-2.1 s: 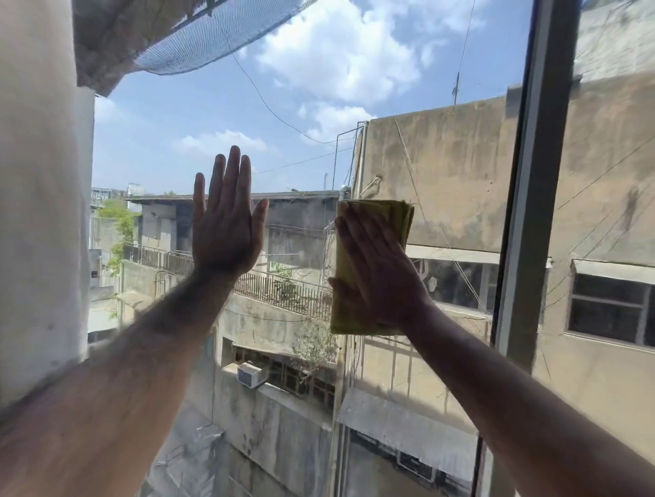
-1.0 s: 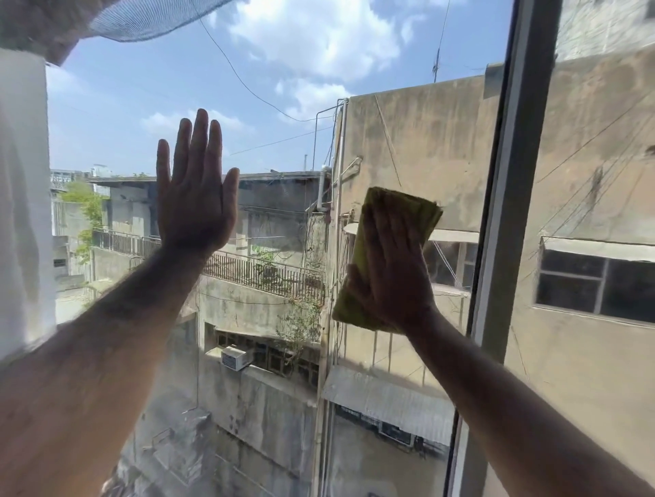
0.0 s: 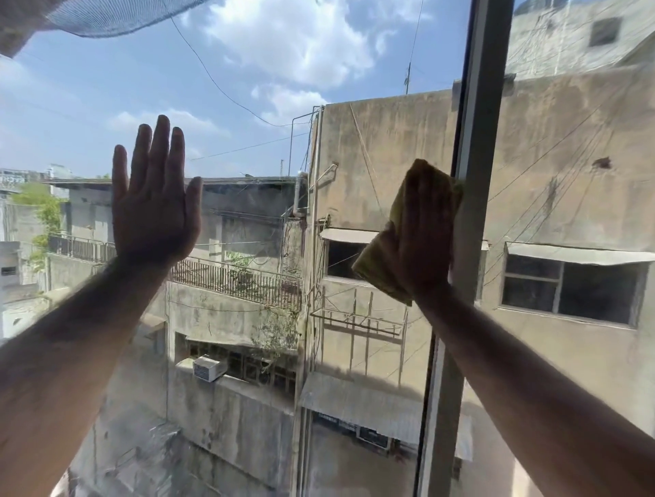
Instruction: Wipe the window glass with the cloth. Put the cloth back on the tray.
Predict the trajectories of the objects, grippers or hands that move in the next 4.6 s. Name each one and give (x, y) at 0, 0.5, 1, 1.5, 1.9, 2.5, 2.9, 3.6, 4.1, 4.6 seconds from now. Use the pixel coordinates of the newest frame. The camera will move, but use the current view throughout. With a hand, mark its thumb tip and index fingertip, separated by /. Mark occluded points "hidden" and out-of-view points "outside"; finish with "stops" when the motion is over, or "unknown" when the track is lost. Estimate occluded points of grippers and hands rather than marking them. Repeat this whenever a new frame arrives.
folded green cloth: (411, 233) (257, 235) (368, 189) (393, 229) (270, 234) (354, 174) (334, 243) (341, 240) (345, 275) outside
left hand: (192, 176)/(167, 124) (189, 174)/(168, 125) (190, 175)/(168, 124) (188, 176)/(165, 127) (186, 175)/(167, 126) (187, 175)/(166, 126) (190, 169)/(168, 126) (294, 204)/(294, 194) (292, 253)/(273, 236) outside
right hand: (396, 220)/(421, 176) (231, 249)/(216, 190) (343, 188)/(367, 132) (375, 213)/(415, 174) (245, 238)/(230, 185) (325, 177)/(337, 117) (309, 250)/(297, 199) (324, 228)/(371, 153) (377, 300)/(372, 291) outside

